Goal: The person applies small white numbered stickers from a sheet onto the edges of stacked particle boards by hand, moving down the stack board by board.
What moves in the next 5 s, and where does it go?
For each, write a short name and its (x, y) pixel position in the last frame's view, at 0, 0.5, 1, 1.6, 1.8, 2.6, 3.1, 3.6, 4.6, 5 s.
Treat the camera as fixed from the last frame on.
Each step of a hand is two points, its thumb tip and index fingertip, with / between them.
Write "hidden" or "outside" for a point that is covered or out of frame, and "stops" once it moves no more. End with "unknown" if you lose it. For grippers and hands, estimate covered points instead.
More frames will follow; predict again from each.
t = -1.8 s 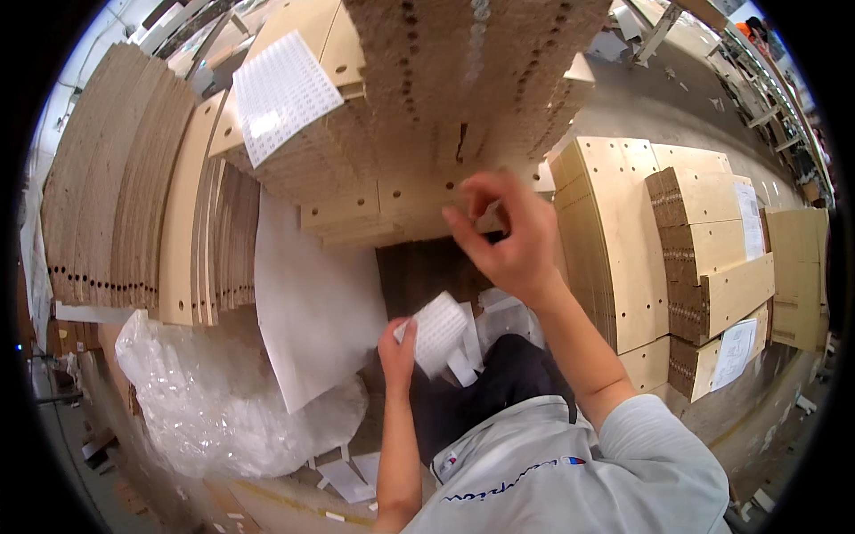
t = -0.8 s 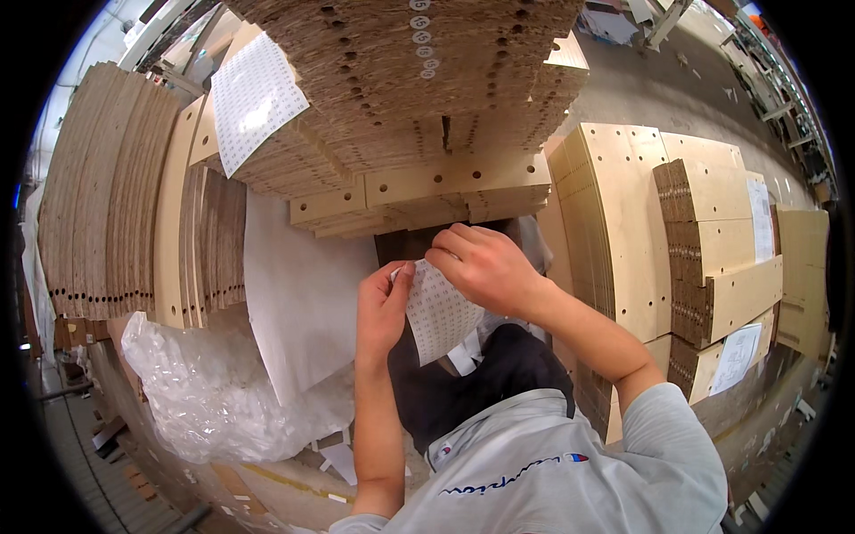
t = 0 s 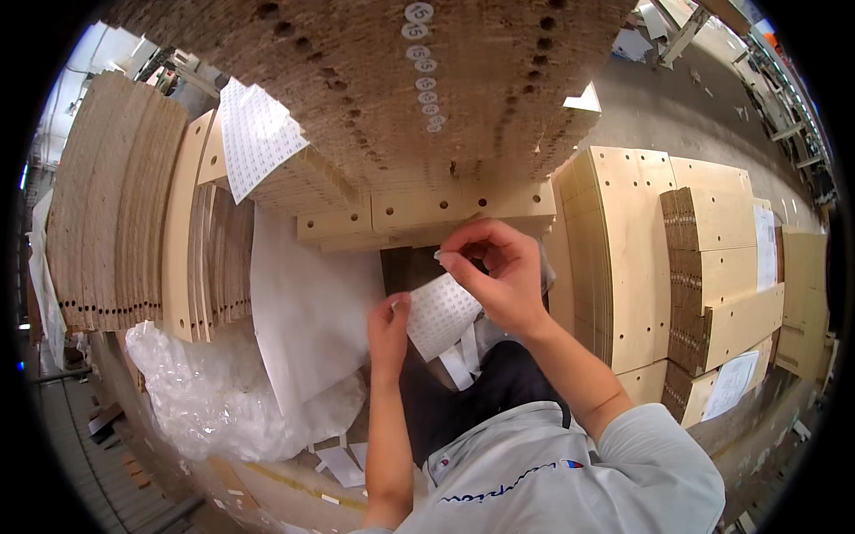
small white sheet of numbered stickers: (441, 315) (461, 361) (466, 364) (467, 366) (470, 366) (472, 365) (466, 324) (441, 343) (446, 316) (426, 293)
small round numbered sticker: (438, 255) (440, 212) (443, 155) hidden hidden hidden hidden hidden hidden hidden
left hand: (406, 296)/(413, 299) (432, 343)/(433, 344) (440, 347)/(439, 348) (441, 347)/(441, 348) (442, 348)/(442, 348) (446, 347)/(445, 347) (437, 320)/(437, 318) (413, 302)/(424, 311) (400, 288)/(420, 303) (381, 286)/(401, 291)
right hand: (446, 256)/(449, 244) (437, 157)/(449, 151) (437, 165)/(479, 151) (443, 149)/(468, 147) (442, 146)/(475, 143) (448, 155)/(458, 144) (469, 166)/(486, 153) (446, 310)/(438, 298) (432, 305)/(427, 294) (443, 202)/(450, 194)

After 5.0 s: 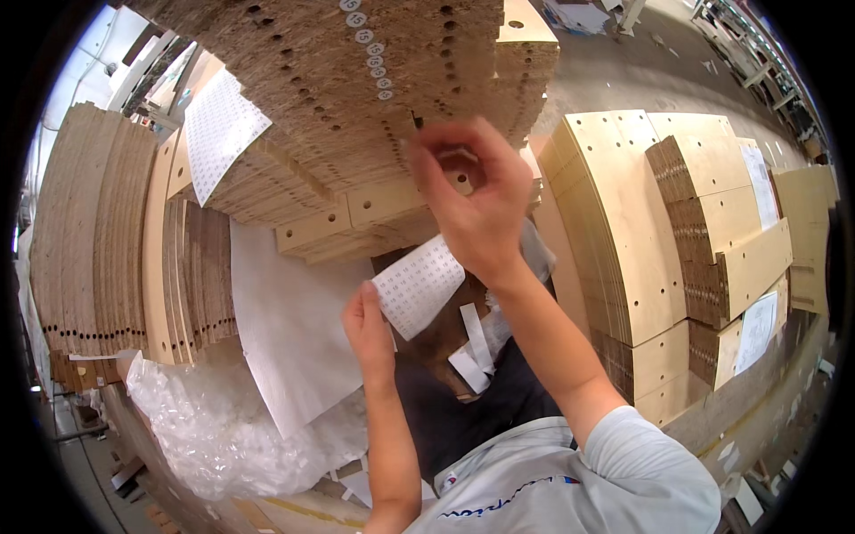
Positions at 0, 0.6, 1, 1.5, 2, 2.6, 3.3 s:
small white sheet of numbered stickers: (418, 284) (458, 335) (472, 339) (473, 352) (466, 346) stops
left hand: (368, 284)/(391, 287) (431, 315)/(439, 328) (448, 318)/(450, 328) (460, 340)/(458, 346) (452, 333)/(452, 337) stops
right hand: (410, 162)/(416, 152) (406, 115)/(432, 111) (432, 138)/(469, 125) (332, 172)/(330, 159) (285, 163)/(289, 120) (290, 167)/(298, 118) (319, 148)/(302, 97)

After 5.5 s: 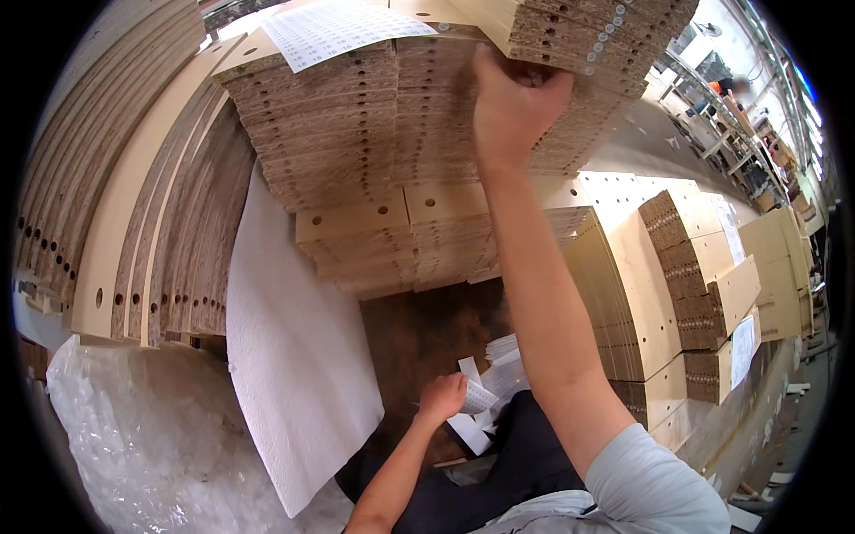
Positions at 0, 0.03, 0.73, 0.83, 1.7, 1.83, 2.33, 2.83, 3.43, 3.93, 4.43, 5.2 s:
small white sheet of numbered stickers: (477, 396) (477, 396) (479, 397) (480, 391) (452, 390) (451, 385) (461, 368) (468, 367) (446, 369) (446, 371) (464, 388) (472, 395)
left hand: (465, 379)/(460, 385) (465, 379)/(460, 385) (466, 379)/(461, 385) (465, 374)/(460, 379) (426, 362)/(427, 359) (419, 360)/(425, 359) (438, 360)/(442, 352) (446, 361)/(449, 353) (410, 350)/(415, 353) (435, 365)/(426, 362) (438, 368)/(430, 373) (455, 375)/(452, 365)
right hand: (480, 45)/(533, 35) (480, 44)/(532, 34) (488, 41)/(525, 38) (493, 51)/(529, 54) (443, 365)/(438, 354) (434, 362)/(434, 352) (472, 59)/(476, 58) (486, 59)/(500, 64) (470, 345)/(467, 333) (476, 357)/(480, 349) (480, 361)/(482, 356) (478, 370)/(477, 360)

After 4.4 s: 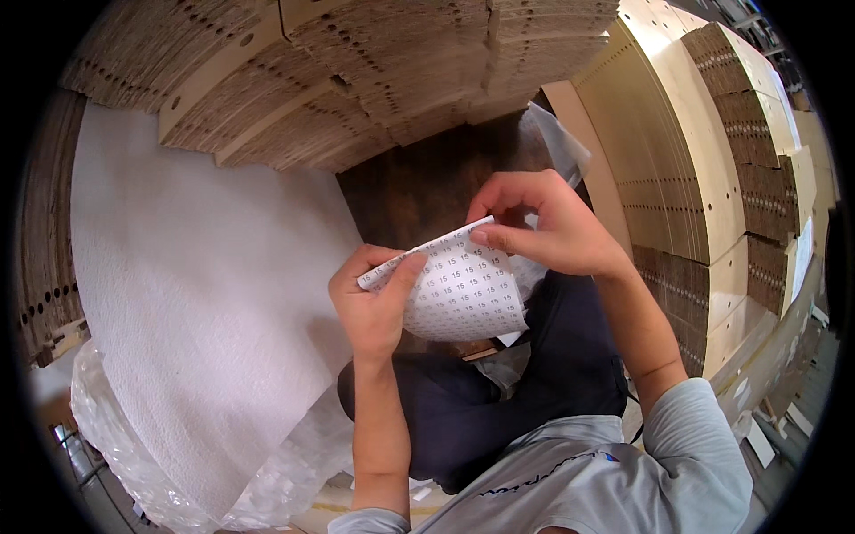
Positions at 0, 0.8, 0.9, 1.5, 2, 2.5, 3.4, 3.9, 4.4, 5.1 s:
small white sheet of numbered stickers: (457, 284) (471, 295) (473, 298) (466, 276) (465, 267) (452, 221) (453, 216) (455, 218) (457, 227) (454, 219)
left hand: (415, 254)/(404, 262) (442, 262)/(437, 247) (443, 261)/(439, 245) (447, 256)/(437, 236) (447, 246)/(437, 233) (442, 242)/(432, 219) (445, 242)/(431, 219) (451, 241)/(436, 221) (453, 245)/(441, 224) (448, 235)/(440, 220)
right hand: (476, 238)/(481, 228) (475, 254)/(472, 236) (476, 252)/(471, 234) (474, 247)/(469, 227) (475, 232)/(480, 217) (474, 228)/(470, 208) (459, 227)/(463, 206) (462, 229)/(464, 209) (484, 229)/(477, 206) (463, 225)/(476, 208)

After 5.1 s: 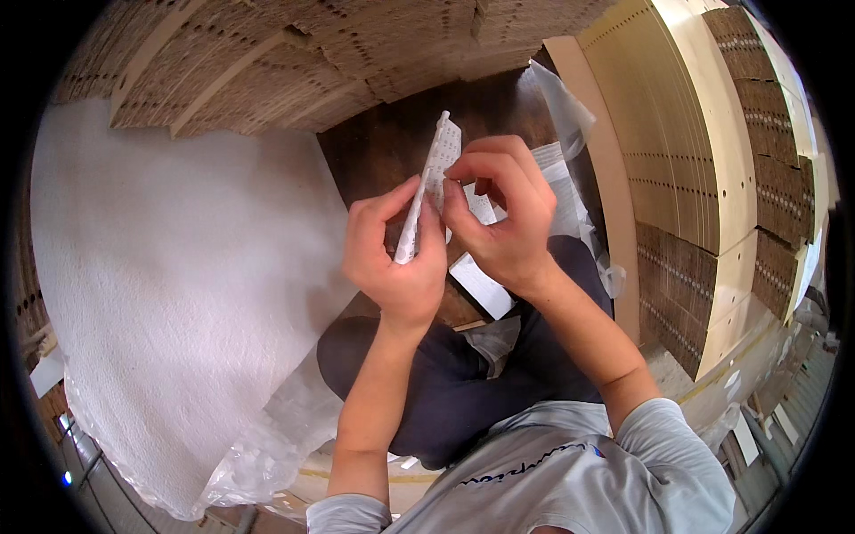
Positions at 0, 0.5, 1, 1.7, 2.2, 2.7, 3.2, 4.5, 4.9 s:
small white sheet of numbered stickers: (432, 184) (434, 186) (422, 182) (444, 238) (448, 260) (469, 223) (460, 208) stops
small round numbered sticker: hidden hidden (439, 189) (427, 172) hidden hidden hidden hidden hidden
left hand: (425, 203)/(414, 186) (428, 205)/(419, 188) (414, 202)/(408, 182) (430, 221)/(425, 207) (431, 225)/(425, 209) (429, 198)/(425, 183) (450, 197)/(445, 181) (448, 201)/(444, 182) (450, 204)/(446, 186)
right hand: (442, 191)/(456, 172) (446, 182)/(459, 170) (446, 196)/(457, 185) (476, 190)/(457, 170) (476, 220)/(446, 199) (437, 98)/(423, 69) unknown

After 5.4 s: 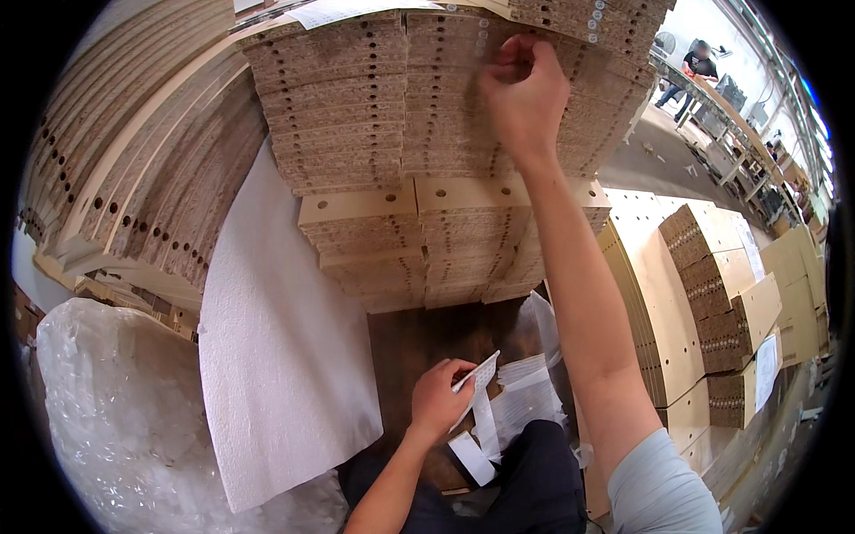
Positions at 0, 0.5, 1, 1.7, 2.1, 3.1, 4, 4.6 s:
small white sheet of numbered stickers: (477, 382) (479, 381) (467, 383) (465, 382) (471, 393) (505, 401) (466, 400) (466, 399)
small round numbered sticker: hidden hidden hidden hidden hidden hidden (484, 152) (464, 100)
left hand: (473, 378)/(473, 369) (474, 379)/(471, 369) (448, 367)/(447, 358) (450, 369)/(449, 361) (455, 371)/(449, 357) (483, 363)/(472, 345) (443, 371)/(432, 343) (457, 378)/(445, 348)
right hand: (488, 68)/(504, 51) (494, 66)/(522, 62) (476, 317)/(465, 303) (493, 339)/(491, 333) (486, 351)/(482, 341) (502, 352)/(497, 336) (484, 187)/(490, 163) (472, 80)/(479, 80)

